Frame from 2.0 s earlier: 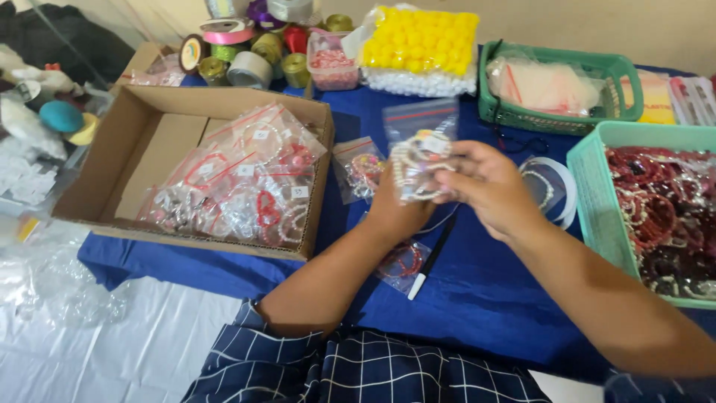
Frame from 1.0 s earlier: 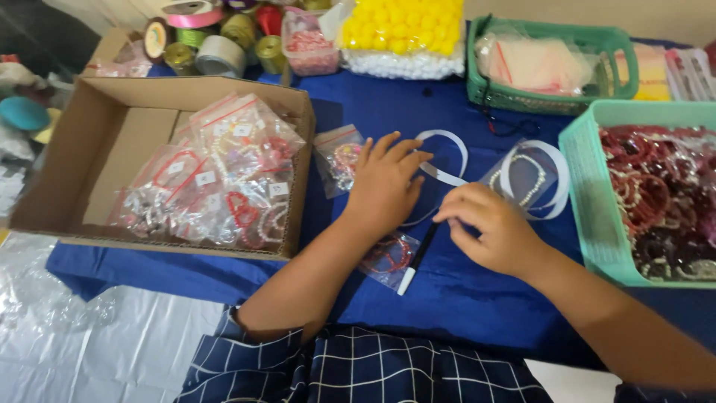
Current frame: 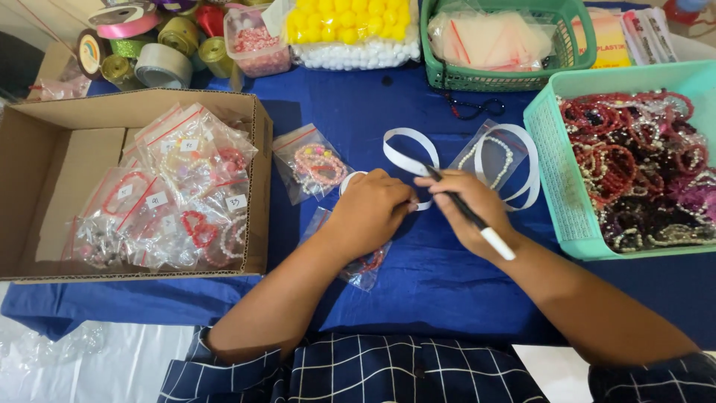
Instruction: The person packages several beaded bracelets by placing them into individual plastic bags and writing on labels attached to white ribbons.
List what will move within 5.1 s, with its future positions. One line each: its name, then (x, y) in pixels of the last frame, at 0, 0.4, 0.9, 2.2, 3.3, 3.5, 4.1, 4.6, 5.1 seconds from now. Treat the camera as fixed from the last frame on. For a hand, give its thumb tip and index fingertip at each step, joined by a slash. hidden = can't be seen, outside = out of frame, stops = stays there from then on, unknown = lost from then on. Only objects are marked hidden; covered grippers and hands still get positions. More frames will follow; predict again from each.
clear bag of pink bead bracelets: (310, 163) (310, 163) (310, 163) (310, 163) (310, 163) (310, 163) (308, 151) (371, 142) (378, 135)
black marker with white cap: (470, 214) (463, 207) (474, 210) (464, 241) (393, 255) stops
white label ribbon roll: (423, 170) (447, 153) (453, 157) (454, 159) (449, 156) (453, 150) (359, 182) stops
left hand: (413, 209)/(406, 206) (409, 199)/(407, 193) (404, 198)/(404, 194) (406, 194)/(407, 189) (394, 197)/(422, 193) (385, 187)/(409, 174) (335, 159)/(305, 133) (378, 144)/(355, 112) (373, 125)/(359, 112)
right hand: (433, 199)/(441, 187) (432, 193)/(432, 183) (433, 203)/(439, 196) (432, 218)/(433, 211) (424, 202)/(433, 189) (432, 197)/(441, 194) (423, 209)/(442, 203) (425, 205)/(428, 193) (398, 129)/(400, 113)

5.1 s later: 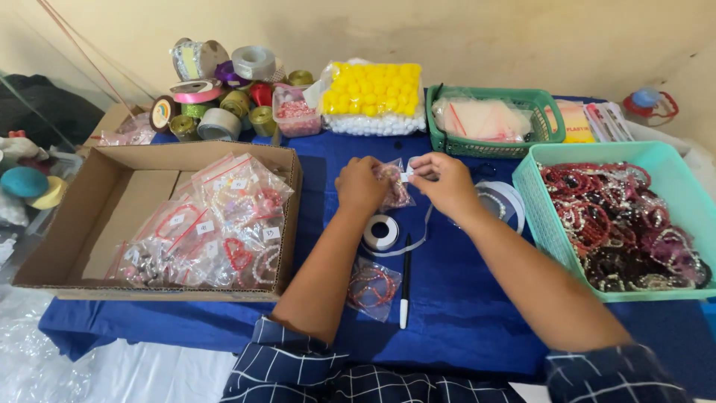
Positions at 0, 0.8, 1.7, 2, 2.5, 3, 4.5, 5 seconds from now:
clear bag of pink bead bracelets: (393, 185) (396, 170) (296, 198) (247, 217) stops
black marker with white cap: (406, 283) (406, 283) (406, 283) (406, 283) (406, 283) (411, 282) (476, 255) (470, 258)
white label ribbon roll: (425, 229) (425, 229) (425, 229) (425, 229) (425, 229) (443, 195) stops
left hand: (389, 175)/(378, 165) (387, 165)/(384, 149) (335, 183)/(332, 176) (378, 154)/(375, 158) (388, 135)/(393, 130) (429, 206)/(419, 204) (416, 249)/(416, 241) (417, 251)/(415, 243)
right hand: (410, 178)/(412, 167) (403, 168)/(418, 150) (314, 188)/(319, 171) (275, 214)/(271, 196) (414, 208)/(413, 197) (432, 276)/(410, 265) (443, 252)/(445, 247) (440, 257)/(443, 252)

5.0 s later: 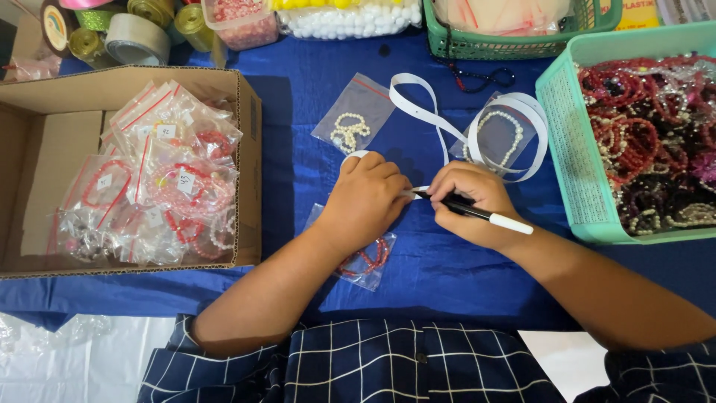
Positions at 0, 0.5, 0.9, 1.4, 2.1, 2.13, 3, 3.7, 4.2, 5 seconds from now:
clear bag of red bead bracelets: (361, 254) (361, 254) (361, 254) (361, 254) (361, 254) (361, 254) (361, 254) (349, 250) (346, 252) (375, 215)
black marker with white cap: (473, 212) (479, 214) (478, 214) (478, 214) (393, 262) stops
white label ribbon roll: (444, 127) (443, 128) (442, 127) (444, 128) (441, 118) (441, 119) (434, 119) (427, 125) stops
left hand: (408, 202)/(406, 192) (406, 202)/(406, 191) (407, 202)/(406, 191) (407, 202)/(407, 191) (416, 192)/(407, 187) (417, 194)/(413, 186) (401, 187)/(430, 154) (333, 115)/(337, 100) (327, 116)/(330, 102) (332, 120)/(335, 109)
right hand: (437, 209)/(439, 203) (438, 210)/(442, 205) (438, 209)/(443, 204) (438, 207)/(444, 202) (430, 218)/(421, 206) (428, 215)/(422, 202) (438, 184)/(442, 179) (336, 238)/(339, 226) (339, 240)/(335, 230) (379, 202)/(383, 195)

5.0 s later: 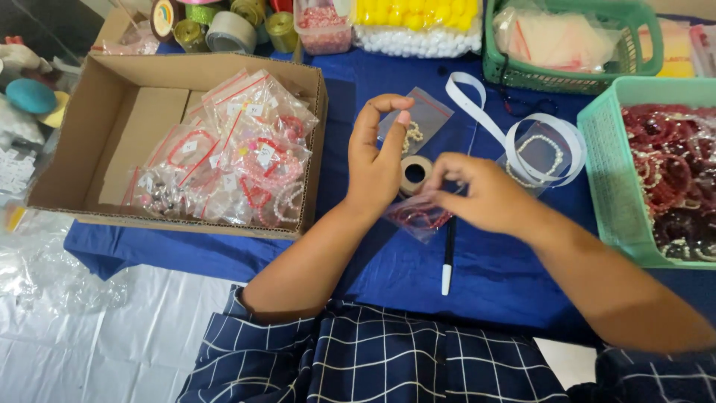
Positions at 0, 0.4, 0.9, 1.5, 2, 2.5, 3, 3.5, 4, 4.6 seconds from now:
clear bag of red bead bracelets: (423, 213) (416, 142) (265, 120) (271, 126) stops
black marker with white cap: (449, 249) (449, 249) (449, 249) (449, 249) (450, 251) (509, 216) (498, 208) (527, 198) (515, 194) (513, 239)
white label ribbon roll: (492, 129) (492, 129) (492, 129) (470, 107) (498, 123) stops
left hand: (403, 118)/(406, 109) (427, 148)/(422, 125) (439, 185)/(438, 147) (437, 185)/(437, 159) (437, 202)/(434, 194) (448, 191)/(452, 188) (449, 195)/(452, 188) (446, 199)/(451, 188) (444, 200)/(450, 188) (437, 198)/(443, 186)
right hand: (430, 200)/(435, 193) (437, 113)/(439, 106) (284, 81)/(286, 55) (452, 169)/(452, 146) (468, 239)/(446, 230) (470, 201)/(477, 179) (474, 194)/(476, 184) (478, 193)/(478, 187) (471, 194)/(476, 190) (477, 210)/(478, 202)

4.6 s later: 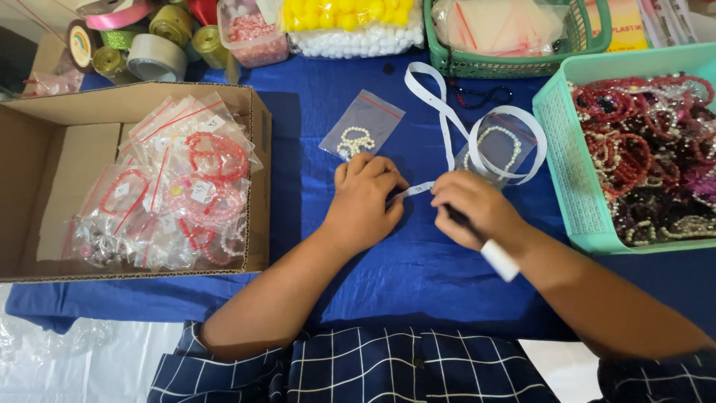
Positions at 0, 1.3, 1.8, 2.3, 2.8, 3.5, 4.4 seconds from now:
clear bag of cream pearl beads: (361, 129) (361, 129) (361, 129) (381, 123) (376, 125) (420, 190) (411, 193)
black marker with white cap: (479, 237) (442, 252) stops
left hand: (397, 203)/(402, 191) (404, 202)/(422, 197) (408, 190)/(416, 175) (391, 127)/(364, 104) (390, 115)/(369, 100) (413, 153)/(433, 162) (426, 184)/(434, 166)
right hand: (438, 212)/(437, 205) (426, 204)/(434, 194) (445, 193)/(451, 190) (449, 200)/(459, 196) (449, 192)/(449, 179) (455, 183)/(461, 172) (439, 188)/(439, 173)

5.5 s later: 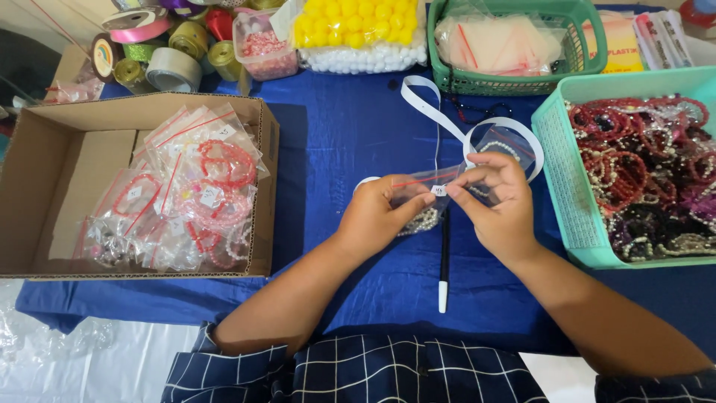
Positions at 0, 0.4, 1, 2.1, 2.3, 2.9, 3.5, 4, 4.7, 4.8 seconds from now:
clear bag of cream pearl beads: (426, 200) (415, 184) (303, 154) (217, 210) stops
black marker with white cap: (444, 261) (444, 261) (444, 261) (444, 261) (444, 261) (469, 255) (483, 243) (511, 216) (502, 220) (495, 218)
white label ribbon roll: (449, 125) (449, 125) (449, 125) (449, 125) (452, 127) (460, 129) (453, 134) stops
left hand: (429, 200)/(428, 192) (416, 181)/(422, 178) (411, 187)/(411, 166) (410, 191)/(411, 178) (412, 198)/(410, 186) (421, 202)/(421, 200) (432, 211)/(438, 190) (428, 206)/(431, 202) (423, 207)/(423, 199) (421, 210)/(421, 199)
right hand: (451, 191)/(470, 159) (447, 195)/(445, 170) (341, 160)/(353, 144) (455, 230)/(441, 222) (465, 240)/(443, 232) (456, 226)/(450, 205) (449, 212)/(450, 194) (459, 213)/(462, 203) (456, 213)/(456, 201) (451, 213)/(454, 200)

